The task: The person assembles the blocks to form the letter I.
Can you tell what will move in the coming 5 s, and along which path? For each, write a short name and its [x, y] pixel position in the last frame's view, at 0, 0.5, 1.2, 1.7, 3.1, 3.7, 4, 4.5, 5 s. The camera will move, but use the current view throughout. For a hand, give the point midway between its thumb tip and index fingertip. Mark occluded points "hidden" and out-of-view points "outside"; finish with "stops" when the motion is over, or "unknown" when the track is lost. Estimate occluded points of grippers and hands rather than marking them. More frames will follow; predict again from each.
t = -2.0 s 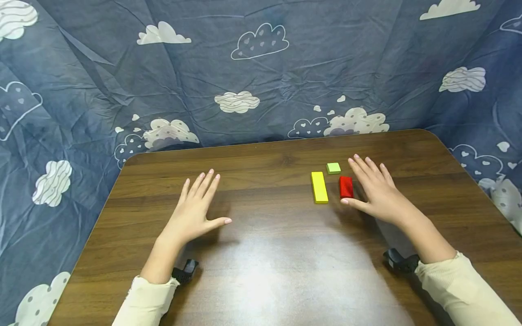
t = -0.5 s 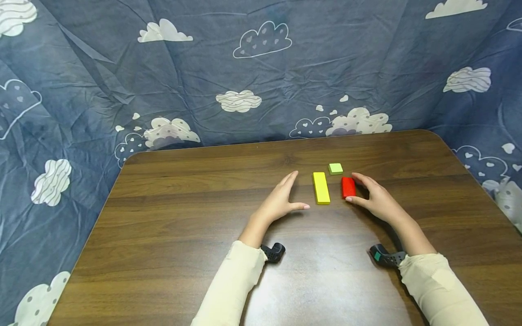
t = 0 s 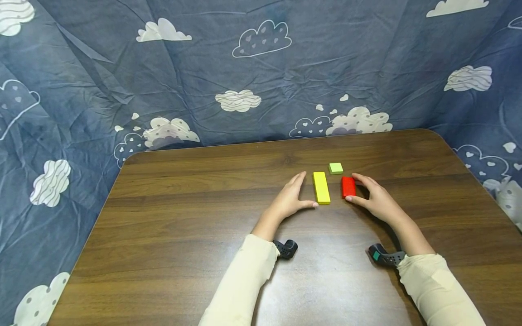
long yellow block: [321, 187] [323, 187] [323, 187] [315, 183] [281, 201] stops
red block: [348, 187] [348, 187] [348, 187] [348, 187] [348, 187] [348, 187] [347, 187] [341, 186] [321, 194]
left hand: [318, 187] [325, 185] [327, 185] [318, 182] [285, 201] stops
right hand: [355, 186] [354, 186] [354, 186] [354, 186] [354, 186] [354, 187] [354, 187] [347, 186] [328, 195]

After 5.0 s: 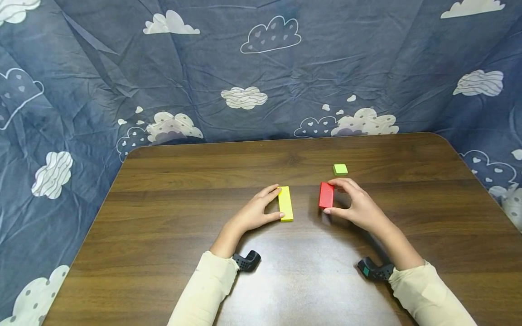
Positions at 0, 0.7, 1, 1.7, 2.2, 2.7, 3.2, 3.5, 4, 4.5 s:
red block: [326, 196] [303, 216] [297, 225] [291, 235] stops
right hand: [333, 197] [309, 217] [304, 225] [297, 236] [296, 234] [296, 233] [295, 232] [295, 233] [302, 209] [327, 174]

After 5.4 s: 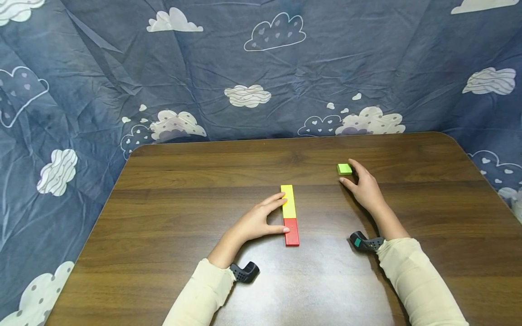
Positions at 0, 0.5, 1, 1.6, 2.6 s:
small green square block: [344, 169] [341, 171] [334, 165] [311, 161] [287, 174]
right hand: [351, 168] [350, 170] [342, 165] [321, 161] [296, 172]

